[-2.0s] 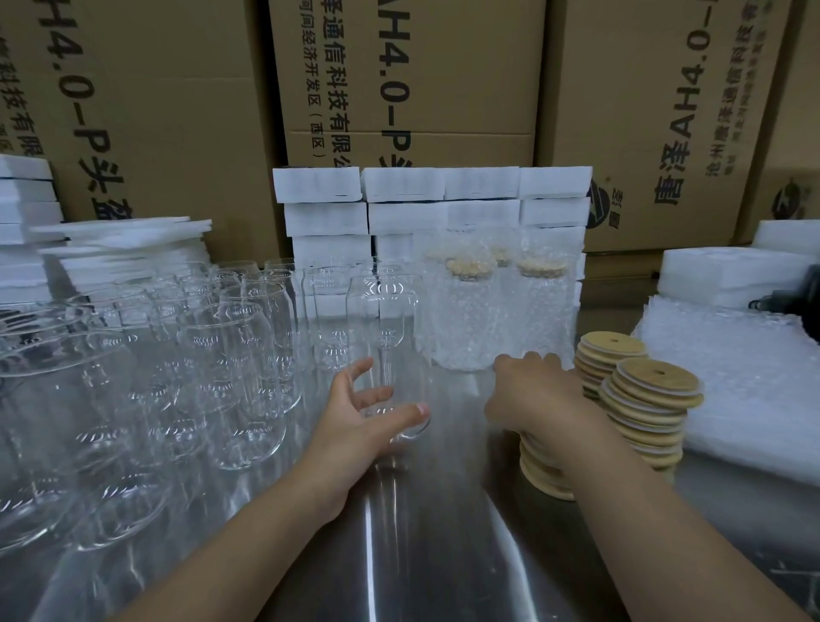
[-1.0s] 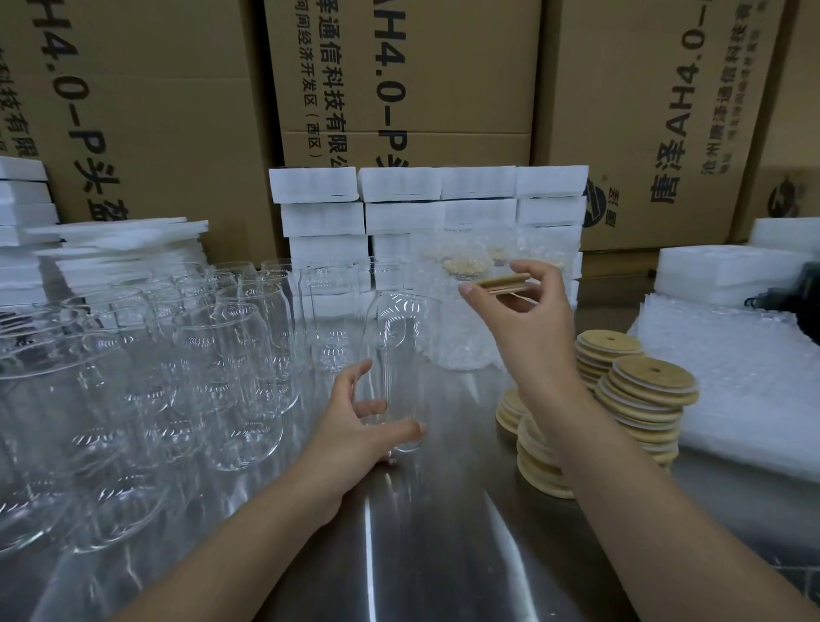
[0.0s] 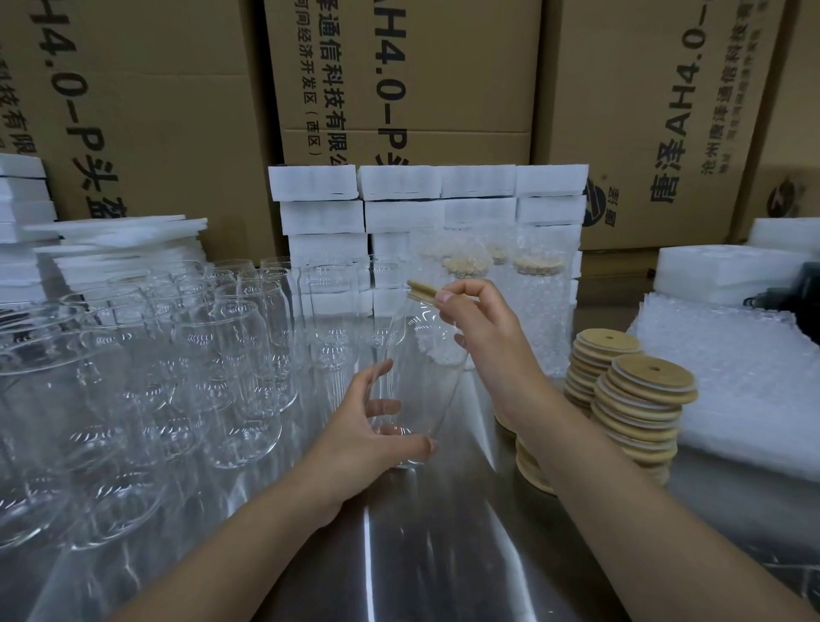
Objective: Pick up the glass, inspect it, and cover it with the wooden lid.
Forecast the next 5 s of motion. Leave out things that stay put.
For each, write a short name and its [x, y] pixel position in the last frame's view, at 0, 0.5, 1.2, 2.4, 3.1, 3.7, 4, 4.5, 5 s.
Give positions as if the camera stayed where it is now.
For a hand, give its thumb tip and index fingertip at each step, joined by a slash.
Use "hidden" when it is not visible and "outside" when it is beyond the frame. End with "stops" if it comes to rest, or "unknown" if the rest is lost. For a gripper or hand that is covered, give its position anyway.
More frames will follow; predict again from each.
clear can-shaped glass: [422, 378] [424, 379] [424, 382] [413, 377] [351, 328] [358, 331] [356, 330] [354, 330] [375, 340]
round wooden lid: [439, 298] [442, 302] [440, 309] [426, 298] [334, 245] [344, 243] [338, 242] [333, 244] [376, 260]
bubble wrap pouch: [728, 371] [728, 371] [728, 371] [717, 366] [469, 416] [467, 418] [461, 416] [448, 419] [437, 408]
left hand: [435, 448]/[399, 353] [437, 451]/[400, 356] [438, 452]/[401, 357] [430, 439]/[397, 357] [409, 385]/[341, 316] [414, 394]/[342, 314] [413, 389]/[346, 315] [412, 390]/[348, 316] [420, 393]/[344, 318]
right hand: [435, 292]/[440, 297] [440, 297]/[439, 303] [443, 302]/[440, 310] [674, 300]/[701, 309] [408, 386]/[397, 386] [402, 428]/[419, 443] [421, 399]/[419, 423] [416, 401]/[419, 411] [421, 362]/[427, 378]

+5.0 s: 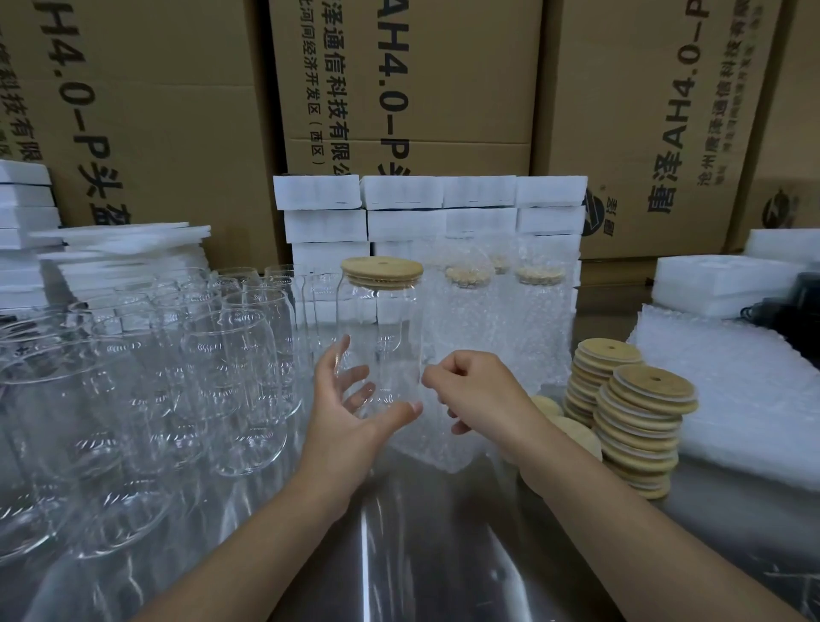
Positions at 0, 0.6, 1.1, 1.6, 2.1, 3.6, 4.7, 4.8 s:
clear can-shaped glass: [381, 349] [425, 370] [437, 358] [444, 355] [444, 357] [400, 381] [405, 354] [424, 348]
round wooden lid: [382, 271] [446, 299] [480, 281] [484, 277] [459, 281] [402, 311] [419, 282] [444, 274]
bubble wrap pouch: [442, 417] [449, 416] [442, 397] [439, 396] [438, 415] [416, 426] [400, 373] [419, 361]
left hand: [426, 402]/[350, 327] [441, 432]/[390, 346] [397, 373]/[365, 333] [378, 389]/[386, 392] [375, 378]/[382, 353] [451, 428]/[361, 318] [382, 368]/[327, 305] [369, 360]/[351, 315]
right hand: [425, 370]/[431, 387] [395, 346]/[445, 314] [418, 324]/[470, 308] [422, 322]/[478, 303] [409, 338]/[466, 301] [396, 350]/[419, 319] [360, 392]/[413, 331] [377, 371]/[428, 327]

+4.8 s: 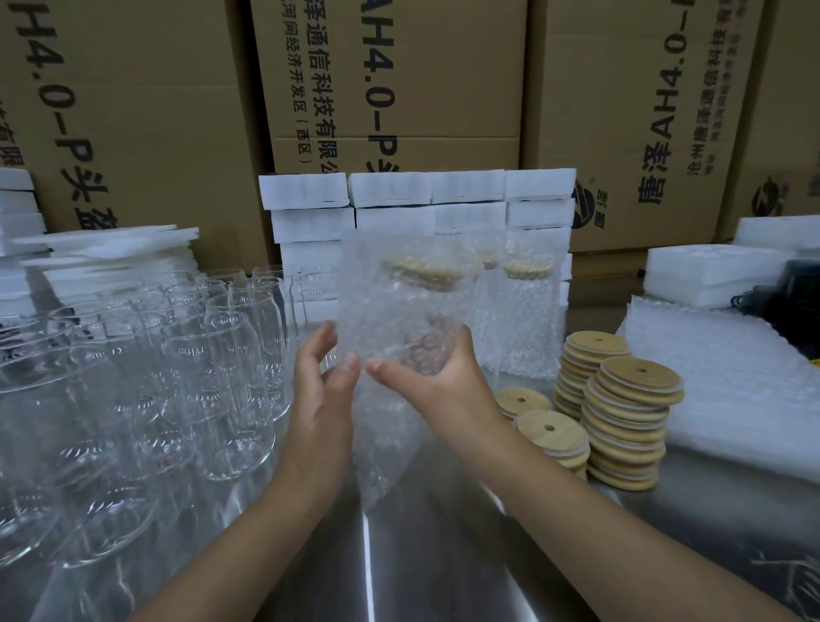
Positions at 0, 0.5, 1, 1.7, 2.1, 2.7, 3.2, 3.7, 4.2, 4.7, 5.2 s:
clear can-shaped glass: [407, 346] [413, 374] [441, 320] [501, 337] [508, 337] stops
round wooden lid: [423, 271] [433, 288] [439, 244] [502, 282] [504, 281] stops
bubble wrap pouch: [401, 359] [414, 359] [434, 306] [499, 317] [505, 316] stops
clear can-shaped glass: [321, 322] [321, 322] [321, 322] [321, 322] [321, 322] [330, 323] [360, 354] [372, 368] [375, 380] [379, 390] [373, 375]
left hand: [351, 360]/[334, 314] [347, 369]/[407, 390] [305, 361]/[359, 380] [311, 350]/[378, 370] [364, 376]/[388, 394] [378, 392]/[385, 396] [385, 402]/[318, 353] [393, 418]/[348, 387] [383, 429]/[345, 376] [401, 441]/[334, 352] [402, 432]/[330, 351]
right hand: [361, 370]/[413, 324] [384, 345]/[442, 302] [396, 306]/[458, 236] [477, 309]/[521, 277] [449, 294]/[486, 235] [326, 320]/[328, 301] [348, 357]/[357, 353] [351, 358]/[366, 322] [322, 380]/[373, 331] [365, 336]/[391, 346] [416, 319]/[399, 321]

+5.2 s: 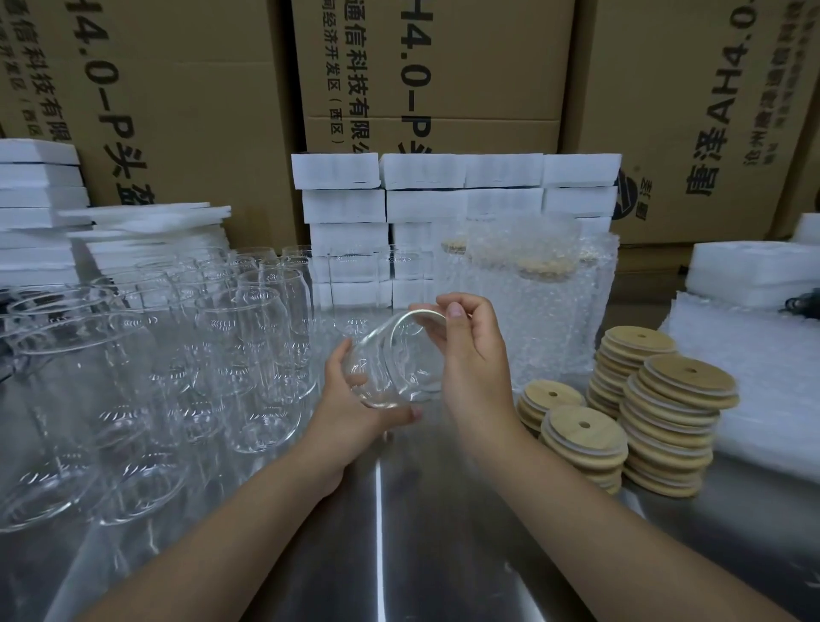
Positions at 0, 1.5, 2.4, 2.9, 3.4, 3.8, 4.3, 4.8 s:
left hand: [428, 418]/[357, 332] [431, 405]/[373, 343] [419, 362]/[421, 371] [406, 334]/[422, 383] [363, 328]/[430, 385] [362, 324]/[440, 377] [368, 328]/[443, 386] [375, 332]/[434, 390]
right hand: [449, 304]/[431, 305] [403, 310]/[443, 285] [417, 318]/[421, 300] [422, 317]/[411, 316] [373, 350]/[402, 310] [360, 364]/[403, 301] [374, 344]/[412, 310] [382, 334]/[419, 314]

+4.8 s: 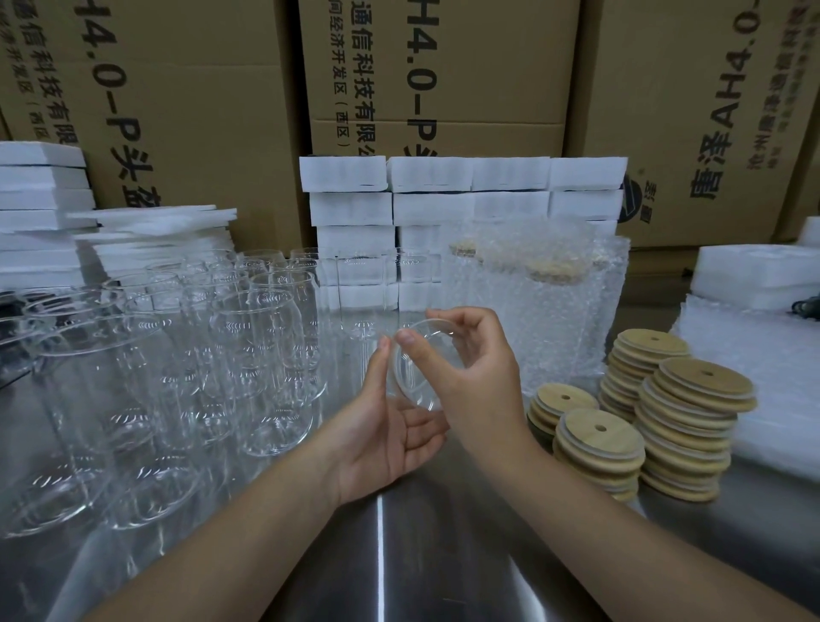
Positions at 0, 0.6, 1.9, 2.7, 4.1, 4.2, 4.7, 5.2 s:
clear can-shaped glass: [429, 364] [429, 366] [423, 340] [442, 348] [457, 335] [457, 338] [459, 333] [455, 330]
left hand: [391, 335]/[446, 393] [391, 340]/[455, 398] [413, 340]/[422, 332] [419, 334]/[444, 337] [423, 354]/[436, 331] [451, 372]/[436, 335] [461, 392]/[424, 311] [458, 371]/[419, 312]
right hand: [400, 337]/[434, 317] [421, 316]/[432, 320] [440, 313]/[450, 291] [476, 290]/[456, 302] [475, 296]/[504, 279] [474, 297]/[506, 279] [466, 293]/[506, 270] [471, 288]/[500, 269]

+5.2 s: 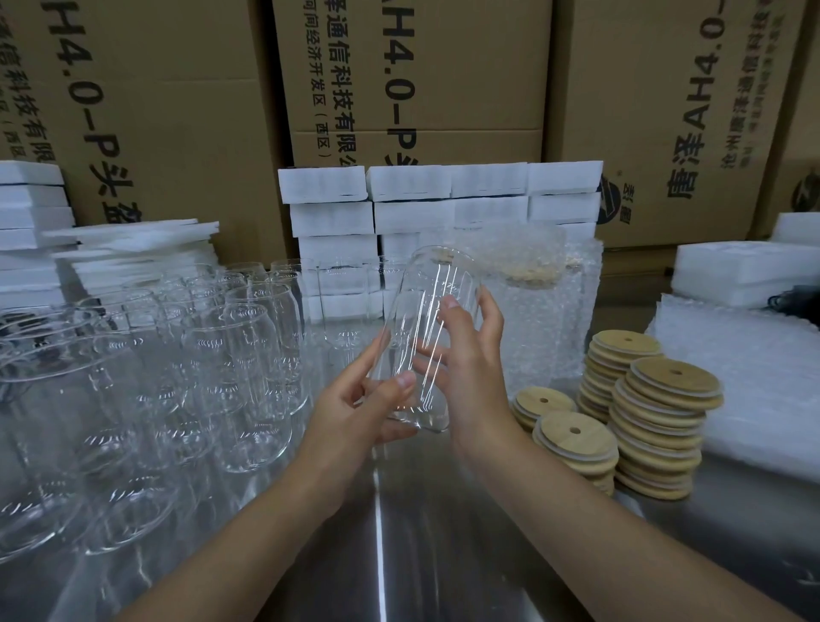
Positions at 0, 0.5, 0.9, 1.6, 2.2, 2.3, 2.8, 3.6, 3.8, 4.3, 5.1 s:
clear can-shaped glass: [428, 339] [424, 338] [395, 364] [387, 365] [394, 372] [395, 373] [420, 384] [418, 389] [418, 388] [411, 383] [405, 382]
round wooden lid: [545, 400] [545, 400] [545, 400] [538, 405] [470, 286] [473, 278] [440, 289] [429, 310] [428, 311] [422, 300] [408, 296]
left hand: [428, 380]/[393, 321] [404, 363]/[398, 332] [423, 396]/[411, 366] [421, 394]/[383, 346] [429, 412]/[374, 349] [432, 416]/[377, 352] [445, 445]/[407, 364] [443, 441]/[405, 358] [442, 439]/[403, 358] [434, 436]/[396, 359] [431, 424]/[390, 355]
right hand: [443, 297]/[472, 276] [442, 297]/[469, 276] [402, 304]/[410, 274] [511, 399]/[518, 386] [437, 292]/[481, 251] [437, 282]/[486, 250] [424, 289]/[430, 275] [422, 315]/[410, 297] [420, 315]/[408, 301] [484, 247]/[475, 234] [703, 325]/[705, 321]

